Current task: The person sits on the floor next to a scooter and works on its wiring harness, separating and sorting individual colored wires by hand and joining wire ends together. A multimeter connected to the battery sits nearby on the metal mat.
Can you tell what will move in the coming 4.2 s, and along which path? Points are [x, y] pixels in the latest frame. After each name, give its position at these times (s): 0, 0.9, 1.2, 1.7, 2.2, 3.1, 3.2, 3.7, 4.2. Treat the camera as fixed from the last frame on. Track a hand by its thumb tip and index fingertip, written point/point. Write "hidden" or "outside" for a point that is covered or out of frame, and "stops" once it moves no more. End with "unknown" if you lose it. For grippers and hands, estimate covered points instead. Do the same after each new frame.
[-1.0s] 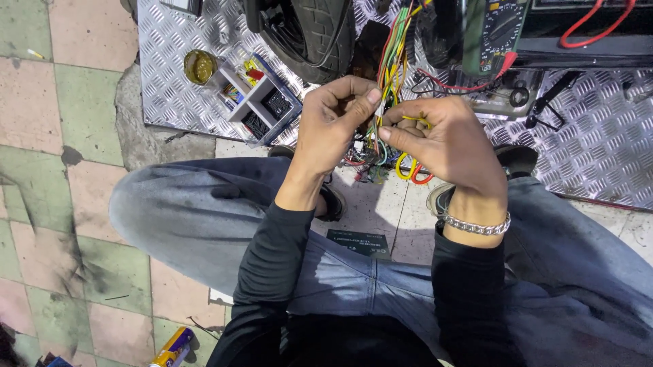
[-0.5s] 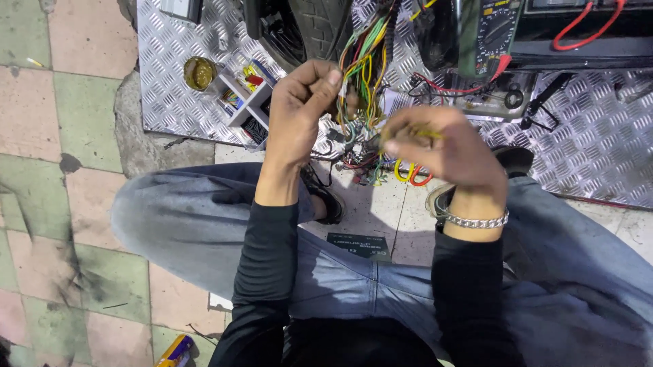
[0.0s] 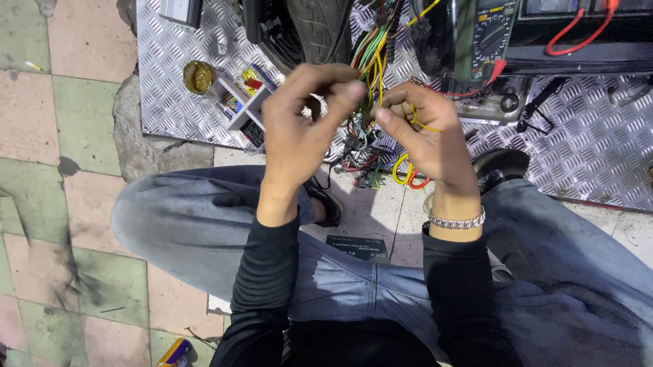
multicolored wiring harness: [367, 84] [372, 79] [375, 78] [378, 80] [379, 82] [378, 85] [379, 85] [384, 86] [385, 84]
left hand: [358, 91]/[354, 77] [372, 93]/[375, 79] [380, 98]/[380, 88] [377, 95]/[375, 87] [379, 99]/[377, 94] [394, 132]/[392, 115] [389, 134]/[387, 119] [380, 111]/[377, 103] [368, 86]/[370, 76]
right hand: [378, 119]/[378, 112] [390, 97]/[391, 88] [385, 98]/[388, 94] [389, 101]/[393, 95] [383, 115]/[382, 109] [391, 123]/[384, 120] [392, 127]/[383, 124] [382, 112]/[376, 113] [396, 101]/[382, 110]

